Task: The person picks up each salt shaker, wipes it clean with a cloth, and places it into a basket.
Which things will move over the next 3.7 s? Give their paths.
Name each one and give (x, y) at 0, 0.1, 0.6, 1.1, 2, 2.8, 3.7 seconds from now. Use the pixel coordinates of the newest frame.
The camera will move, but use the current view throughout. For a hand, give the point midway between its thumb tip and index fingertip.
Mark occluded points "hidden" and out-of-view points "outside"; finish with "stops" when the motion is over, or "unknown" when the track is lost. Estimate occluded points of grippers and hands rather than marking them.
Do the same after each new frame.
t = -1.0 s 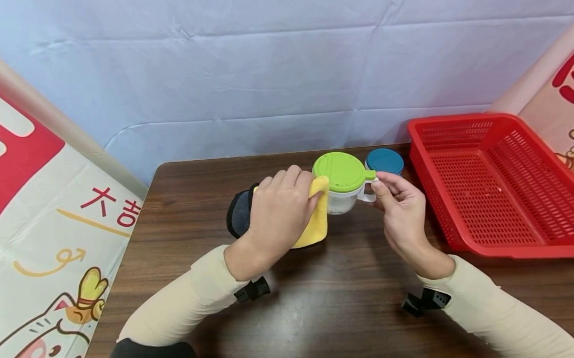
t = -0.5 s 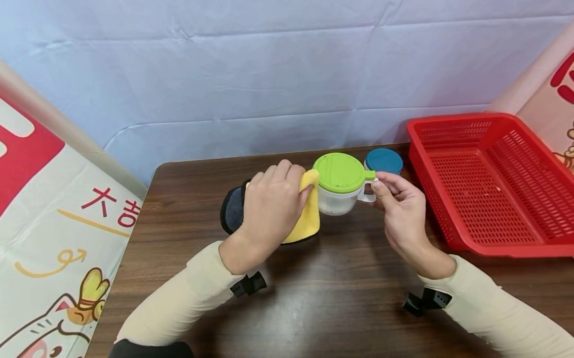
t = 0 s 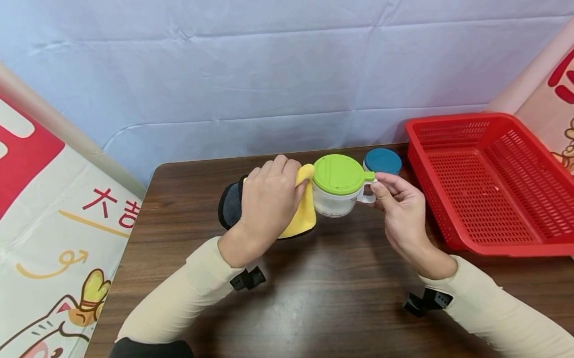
yellow and gray cloth: (276, 204) (276, 204) (277, 201) (277, 199) (272, 197) (276, 180) (301, 159)
left hand: (305, 173) (305, 172) (308, 170) (307, 169) (295, 167) (298, 151) (341, 136)

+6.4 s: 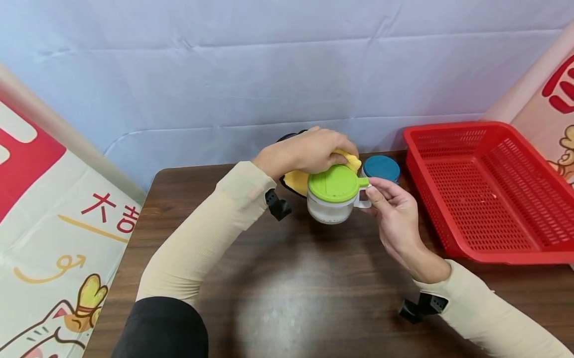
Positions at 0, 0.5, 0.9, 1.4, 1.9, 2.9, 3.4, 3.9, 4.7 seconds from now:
clear salt shaker with green lid: (333, 193) (334, 193) (335, 192) (339, 190) (341, 190) (343, 188) (344, 186) (344, 185) (337, 190)
yellow and gray cloth: (307, 169) (303, 173) (298, 175) (291, 181) (287, 186) (283, 195) (280, 197) (273, 192) (296, 168)
left hand: (359, 162) (351, 158) (340, 157) (329, 160) (323, 165) (315, 175) (309, 174) (300, 168) (335, 143)
right hand: (373, 183) (375, 182) (376, 181) (379, 180) (381, 178) (383, 177) (385, 175) (386, 176) (378, 179)

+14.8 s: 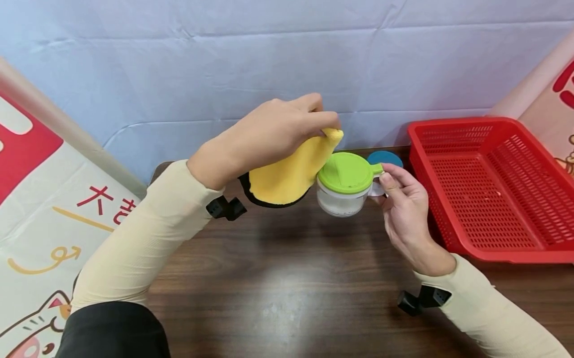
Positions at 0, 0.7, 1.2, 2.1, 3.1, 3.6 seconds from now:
clear salt shaker with green lid: (343, 184) (344, 185) (344, 185) (349, 201) (344, 192) (343, 189)
yellow and gray cloth: (287, 169) (294, 174) (290, 177) (317, 194) (310, 174) (304, 160)
left hand: (331, 136) (340, 153) (332, 148) (368, 182) (361, 161) (355, 149)

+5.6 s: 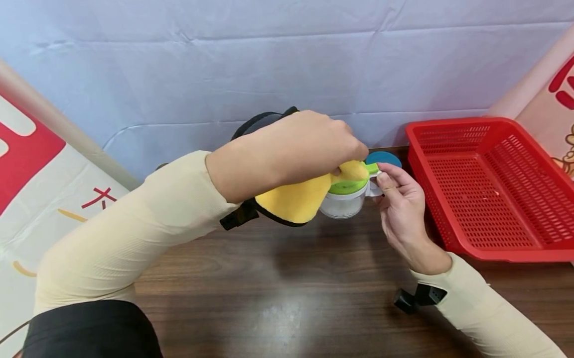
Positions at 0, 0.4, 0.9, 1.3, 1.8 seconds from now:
yellow and gray cloth: (295, 185) (307, 192) (307, 185) (307, 176) (302, 164)
left hand: (344, 168) (363, 179) (361, 173) (357, 158) (351, 151)

